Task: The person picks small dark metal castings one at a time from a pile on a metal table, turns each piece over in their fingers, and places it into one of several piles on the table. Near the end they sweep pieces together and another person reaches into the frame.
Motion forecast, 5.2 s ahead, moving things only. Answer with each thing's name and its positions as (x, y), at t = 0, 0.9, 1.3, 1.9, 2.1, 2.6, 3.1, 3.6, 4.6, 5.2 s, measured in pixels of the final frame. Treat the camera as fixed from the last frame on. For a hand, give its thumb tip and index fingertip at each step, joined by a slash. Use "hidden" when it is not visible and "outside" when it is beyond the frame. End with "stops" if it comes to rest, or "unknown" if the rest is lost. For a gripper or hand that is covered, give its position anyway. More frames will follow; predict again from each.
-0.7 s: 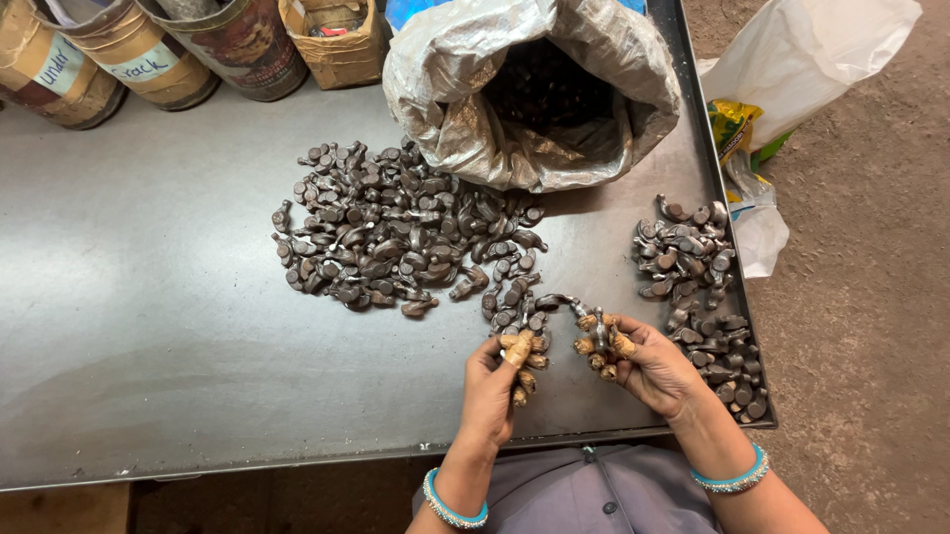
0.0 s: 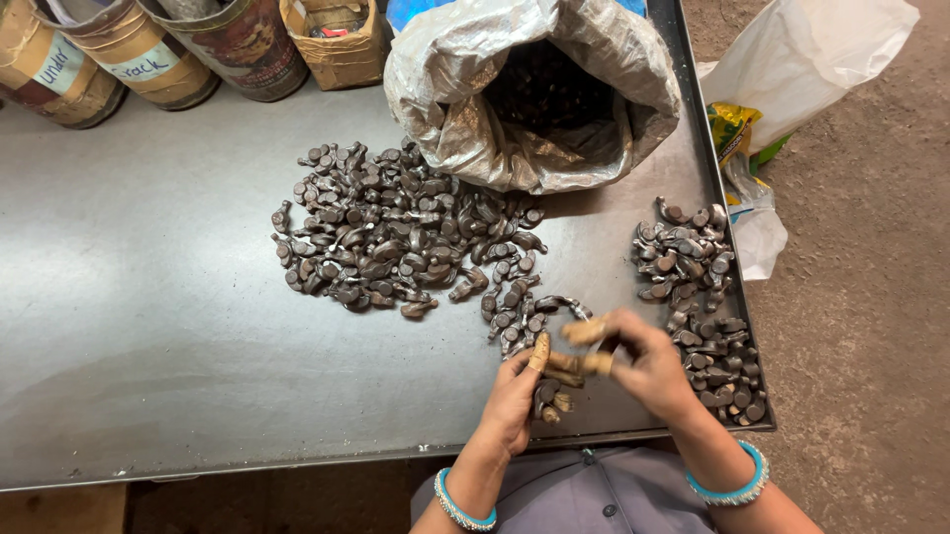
small dark metal casting: hidden (580, 339) (582, 345) (681, 219) (670, 213) stops
small dark metal casting: (552, 304) (552, 304) (552, 304) (552, 304) (552, 304) (562, 304) (578, 341) (576, 347) hidden hidden
small dark metal casting: hidden hidden hidden hidden hidden hidden hidden hidden (553, 330) (586, 342)
handful of dark metal castings: (546, 390) (548, 380) (547, 384) (498, 362) (469, 364) (487, 369) (525, 367) (537, 389) (482, 377) (487, 376)
left hand: (541, 351)/(560, 363) (571, 359)/(565, 354) (559, 351)/(564, 359) (535, 352)/(527, 331) (500, 350)/(484, 325) (509, 350)/(508, 339) (548, 357)/(548, 345) (550, 349)/(565, 350) (509, 367)/(510, 355) (505, 367)/(508, 356)
right hand: (586, 358)/(584, 333) (606, 336)/(595, 318) (605, 332)/(589, 327) (680, 229)/(701, 212) (674, 218)/(693, 205) (563, 316)/(556, 288) (593, 348)/(590, 319) (594, 336)/(581, 334) (562, 344)/(558, 312) (600, 348)/(578, 322)

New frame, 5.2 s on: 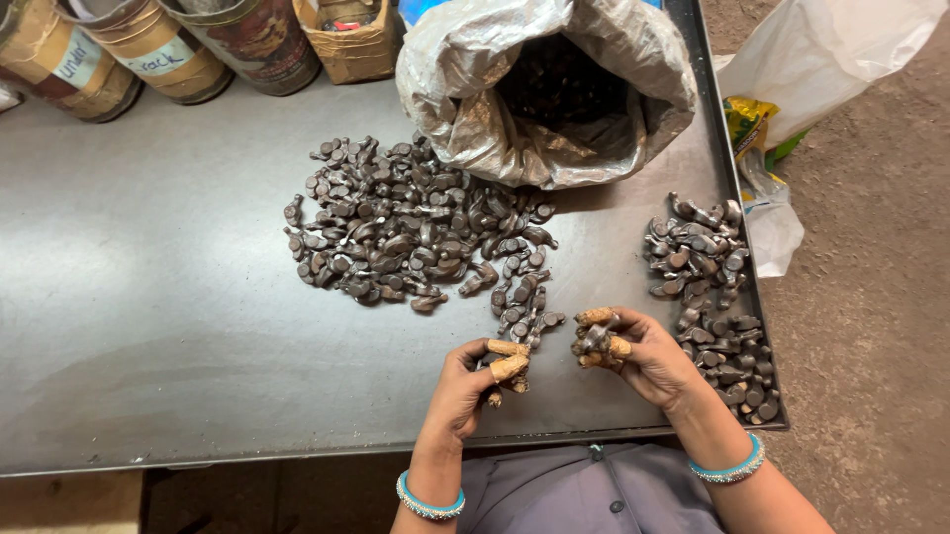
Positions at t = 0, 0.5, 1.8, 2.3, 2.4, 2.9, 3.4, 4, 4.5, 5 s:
small dark metal casting: (595, 338) (597, 336) (702, 218) hidden hidden hidden hidden hidden hidden hidden
small dark metal casting: (551, 320) (551, 320) (551, 320) (551, 320) (545, 319) (585, 322) hidden hidden hidden hidden
small dark metal casting: hidden hidden hidden hidden hidden hidden (531, 289) (563, 326) (569, 342) (732, 215)
handful of dark metal castings: (496, 371) (496, 372) (484, 371) (480, 365) (482, 364) (494, 363) (500, 363) (502, 363) (524, 366) (501, 360)
left hand: (514, 362)/(517, 351) (512, 363)/(515, 353) (502, 364)/(507, 354) (482, 340)/(489, 337) (485, 338)/(491, 334) (501, 346)/(502, 322) (486, 321)/(512, 333) (510, 337)/(516, 332) (536, 341)/(542, 335) (494, 337)/(499, 332)
right hand: (609, 344)/(587, 318) (610, 340)/(601, 319) (712, 230)/(713, 211) (565, 340)/(551, 301) (563, 328)/(547, 301) (604, 328)/(597, 311) (532, 302)/(523, 271) (585, 324)/(582, 300) (589, 340)/(582, 317) (743, 232)/(750, 217)

